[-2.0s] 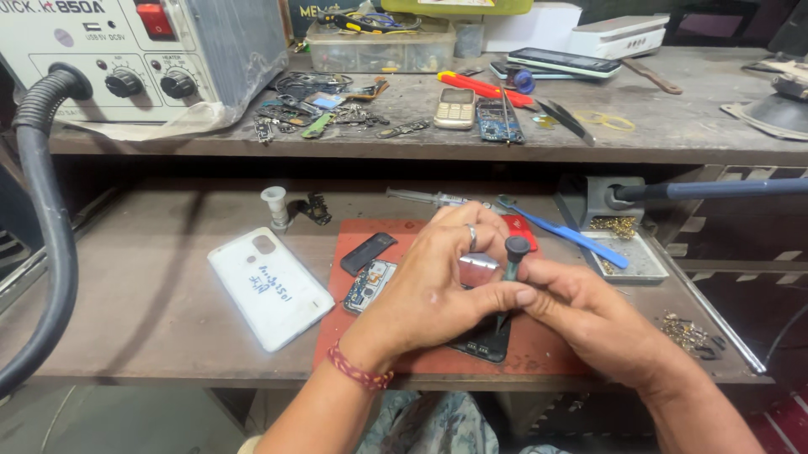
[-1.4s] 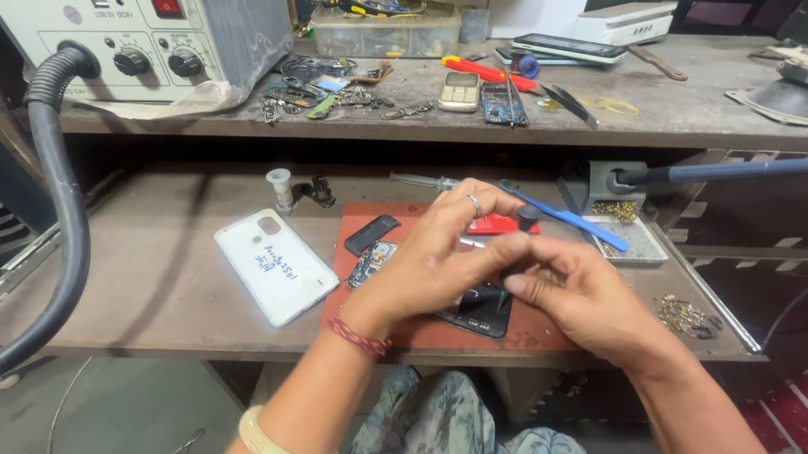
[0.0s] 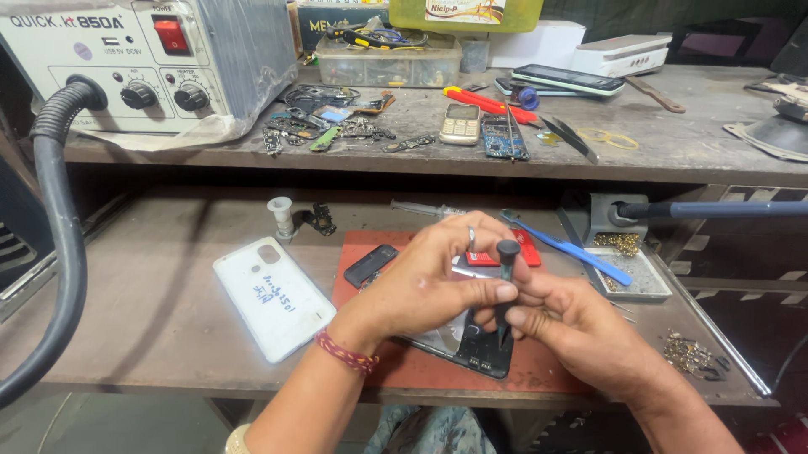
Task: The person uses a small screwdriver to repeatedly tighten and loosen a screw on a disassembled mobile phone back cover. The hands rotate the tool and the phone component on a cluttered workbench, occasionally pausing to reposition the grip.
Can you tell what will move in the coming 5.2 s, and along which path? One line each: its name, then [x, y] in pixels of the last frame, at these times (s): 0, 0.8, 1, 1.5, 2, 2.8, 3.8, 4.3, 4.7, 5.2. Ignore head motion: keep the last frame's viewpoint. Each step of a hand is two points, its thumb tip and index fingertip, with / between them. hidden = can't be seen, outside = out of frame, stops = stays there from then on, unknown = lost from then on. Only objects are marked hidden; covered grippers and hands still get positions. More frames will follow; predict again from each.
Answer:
small black and teal screwdriver: [505, 290] [500, 297] [501, 297] [527, 317] [516, 329] [536, 269] [563, 224] [553, 227] [549, 231] [539, 255]
disassembled black smartphone: [439, 333] [439, 333] [432, 327] [439, 301] [421, 300] [428, 301] [430, 300] [432, 301] [433, 301] [437, 315]
left hand: [515, 288]/[515, 274] [449, 310]/[453, 303] [457, 294]/[457, 288] [463, 276]/[469, 262] [448, 262]/[457, 254] [462, 261]/[477, 254] [476, 311]/[495, 267] [498, 308]/[511, 282] [498, 307]/[510, 281] [497, 324]/[502, 305]
right hand: [509, 317]/[483, 301] [530, 318]/[523, 295] [520, 311]/[514, 282] [518, 288]/[512, 278] [521, 312]/[505, 292] [554, 284]/[554, 263] [557, 230]/[552, 218] [546, 240]/[546, 230] [538, 244]/[545, 233] [532, 273]/[530, 245]

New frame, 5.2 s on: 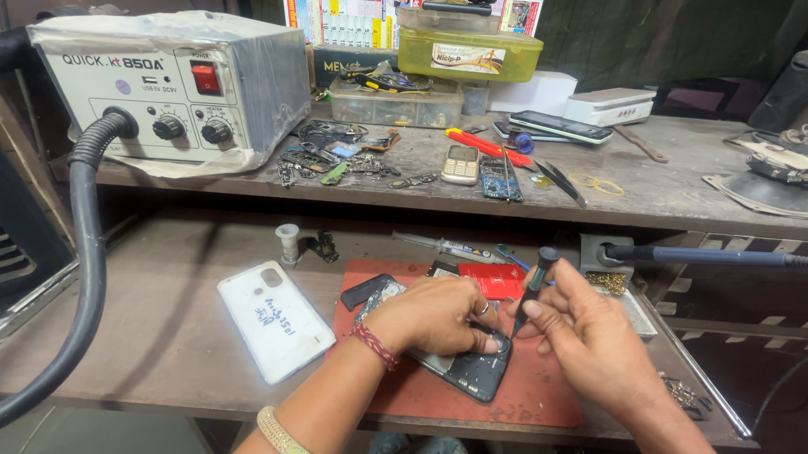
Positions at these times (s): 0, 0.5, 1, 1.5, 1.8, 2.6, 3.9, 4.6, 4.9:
small black and teal screwdriver: [533, 288] [535, 302] [531, 305] [544, 307] [543, 305] [557, 300] [511, 295] stops
left hand: [492, 353]/[497, 335] [522, 305]/[541, 268] [546, 300]/[566, 278] [564, 307]/[560, 274] [559, 313]/[582, 291] [580, 316]/[544, 292] [544, 298]/[518, 276] [544, 324]/[517, 304] [551, 313]/[523, 281]
right hand: [527, 305]/[525, 278] [533, 319]/[520, 302] [535, 325]/[512, 304] [516, 330]/[525, 318] [520, 333]/[519, 324] [533, 331]/[532, 328] [510, 319]/[495, 289] [498, 338]/[487, 318] [506, 328]/[496, 308]

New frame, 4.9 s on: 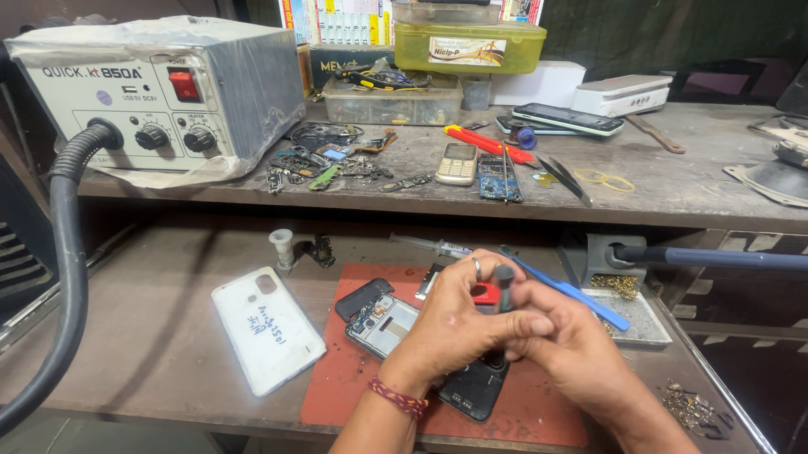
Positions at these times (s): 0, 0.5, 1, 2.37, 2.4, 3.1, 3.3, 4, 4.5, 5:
small black and teal screwdriver: [504, 306] [516, 303] [497, 307] [504, 303] [494, 302] hidden hidden hidden hidden [487, 327]
disassembled black smartphone: [423, 353] [423, 353] [423, 353] [423, 353] [423, 353] [416, 352] [421, 352] [477, 372] [494, 379] [494, 379]
dark metal tweezers: hidden hidden hidden hidden hidden [595, 352] [595, 352] hidden hidden [560, 336]
left hand: [548, 324]/[520, 289] [532, 315]/[532, 309] [542, 328]/[486, 307] [473, 284]/[456, 239] [466, 283]/[454, 243] [402, 293]/[413, 281] [402, 290]/[414, 282] [400, 313]/[422, 311] [396, 314]/[418, 311] [425, 267]/[462, 245]
right hand: [505, 337]/[496, 315] [516, 323]/[490, 312] [496, 345]/[492, 332] [524, 334]/[522, 308] [526, 337]/[523, 309] [455, 340]/[463, 321] [452, 337]/[459, 321] [466, 331]/[463, 316] [448, 323]/[446, 311] [521, 310]/[528, 306]

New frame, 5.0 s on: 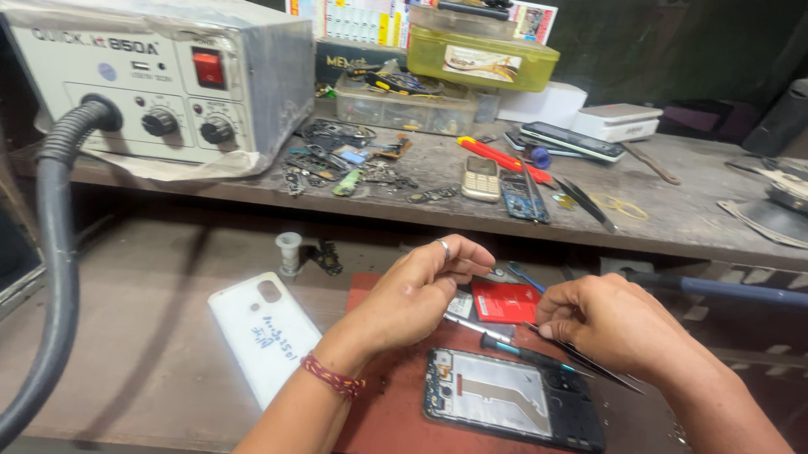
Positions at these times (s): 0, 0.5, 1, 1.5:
dark metal tweezers: [583, 359] [566, 330] [466, 283] [461, 280]
left hand: [452, 282]/[490, 262] [476, 298]/[489, 289] [456, 259]/[454, 255] [418, 323]/[420, 313]
right hand: [541, 330]/[546, 327] [570, 330]/[575, 333] [478, 311]/[476, 278] [454, 295]/[451, 296]

